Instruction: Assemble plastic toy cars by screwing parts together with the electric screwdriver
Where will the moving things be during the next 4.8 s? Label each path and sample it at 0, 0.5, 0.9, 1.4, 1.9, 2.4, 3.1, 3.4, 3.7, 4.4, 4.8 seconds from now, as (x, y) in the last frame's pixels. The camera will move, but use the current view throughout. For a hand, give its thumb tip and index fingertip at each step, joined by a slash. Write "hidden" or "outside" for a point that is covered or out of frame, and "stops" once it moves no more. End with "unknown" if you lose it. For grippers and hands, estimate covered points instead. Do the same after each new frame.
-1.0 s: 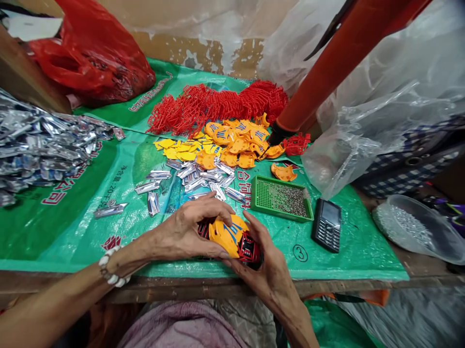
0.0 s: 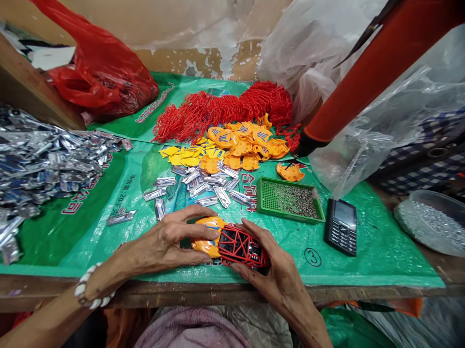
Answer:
orange toy car with red roll cage: (229, 243) (229, 243) (226, 245) (233, 244) (246, 238) (276, 267) (285, 269) (287, 266) (289, 266) (281, 256) (262, 226)
left hand: (209, 258)/(220, 240) (205, 251)/(219, 241) (204, 258)/(216, 241) (226, 239)/(215, 209) (242, 247)/(253, 251) (304, 299)/(281, 283) (297, 292)/(288, 292) (296, 289)/(291, 290) (294, 284)/(291, 289) (290, 276)/(293, 285) (275, 233)/(267, 230)
right hand: (231, 261)/(239, 223) (234, 261)/(239, 222) (233, 260)/(236, 224) (241, 259)/(249, 230) (253, 259)/(282, 222) (283, 277)/(287, 247) (293, 296)/(297, 258) (295, 298)/(297, 257) (288, 293)/(297, 254) (291, 298)/(286, 286) (268, 259)/(301, 214)

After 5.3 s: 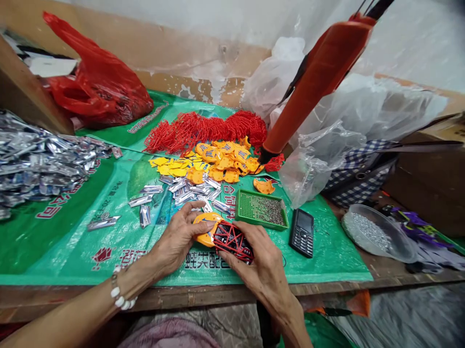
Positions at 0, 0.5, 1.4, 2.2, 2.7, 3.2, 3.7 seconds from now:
orange toy car with red roll cage: (224, 238) (224, 239) (228, 245) (222, 232) (217, 230) (220, 232) (225, 238)
left hand: (216, 222)/(205, 203) (206, 231)/(214, 235) (222, 261)/(234, 230) (218, 247)/(221, 218) (218, 245)/(220, 193) (221, 250)/(216, 228) (224, 253)/(219, 229)
right hand: (224, 249)/(231, 226) (216, 254)/(225, 227) (236, 261)/(239, 231) (257, 249)/(255, 229) (244, 248)/(240, 234) (246, 241)/(241, 234) (199, 194)/(200, 201)

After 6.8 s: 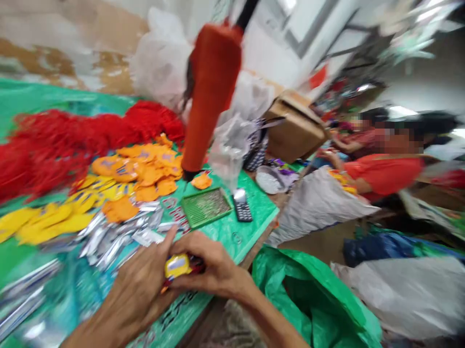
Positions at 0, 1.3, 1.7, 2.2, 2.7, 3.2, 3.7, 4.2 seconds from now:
left hand: (181, 270)/(176, 226) (184, 278)/(178, 230) (185, 277)/(180, 232) (186, 275)/(181, 232) (184, 272)/(181, 233) (185, 273)/(186, 249) (185, 277)/(186, 263) (181, 279)/(186, 264)
right hand: (165, 297)/(167, 264) (181, 276)/(181, 248) (180, 277)/(181, 249) (180, 277)/(177, 248) (178, 278)/(175, 250) (179, 278)/(182, 248) (186, 282)/(187, 241) (199, 278)/(199, 239)

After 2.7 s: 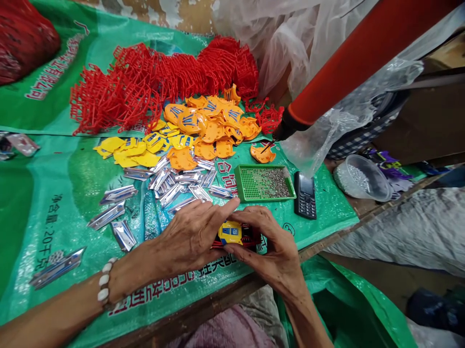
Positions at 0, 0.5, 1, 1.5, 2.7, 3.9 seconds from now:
orange electric screwdriver: (352, 60) (352, 60) (352, 60) (352, 60) (408, 41) (374, 54)
left hand: (231, 241)/(237, 203) (233, 243)/(238, 221) (231, 245)/(233, 233) (225, 244)/(234, 234) (231, 238)/(238, 227) (227, 238)/(238, 227)
right hand: (226, 246)/(230, 218) (228, 247)/(235, 219) (233, 252)/(242, 213) (245, 253)/(253, 216) (313, 77)/(308, 86) (296, 84)/(293, 107)

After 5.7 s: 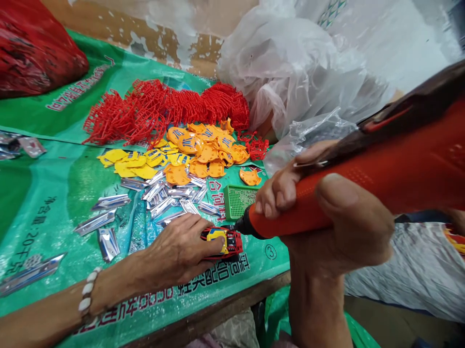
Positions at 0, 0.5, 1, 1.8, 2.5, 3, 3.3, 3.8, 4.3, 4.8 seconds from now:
orange electric screwdriver: hidden (357, 123) (328, 119) (320, 120) (318, 121) (343, 183) (362, 227) (352, 233) (338, 243) (384, 173)
right hand: (319, 162)/(306, 150) (287, 131)/(291, 136) (270, 130)/(275, 132) (264, 129)/(269, 133) (262, 130)/(266, 136) (396, 132)/(341, 149) unknown

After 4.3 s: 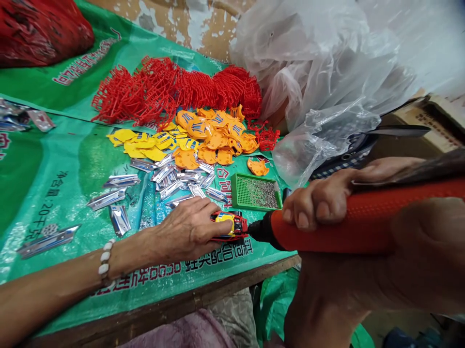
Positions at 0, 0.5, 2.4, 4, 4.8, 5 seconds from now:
orange toy car with red roll cage: (225, 227) (224, 226) (223, 227) (221, 227) (226, 234) (230, 250)
orange electric screwdriver: (378, 215) (417, 158) (356, 161) (355, 178) (369, 58) (369, 58)
yellow plastic car roof panel: (225, 225) (225, 225) (224, 225) (225, 225) (229, 231) (235, 250)
left hand: (221, 237)/(224, 228) (218, 241)/(226, 232) (215, 237)/(222, 212) (218, 235)/(225, 210) (222, 240)/(235, 213) (223, 253)/(245, 240)

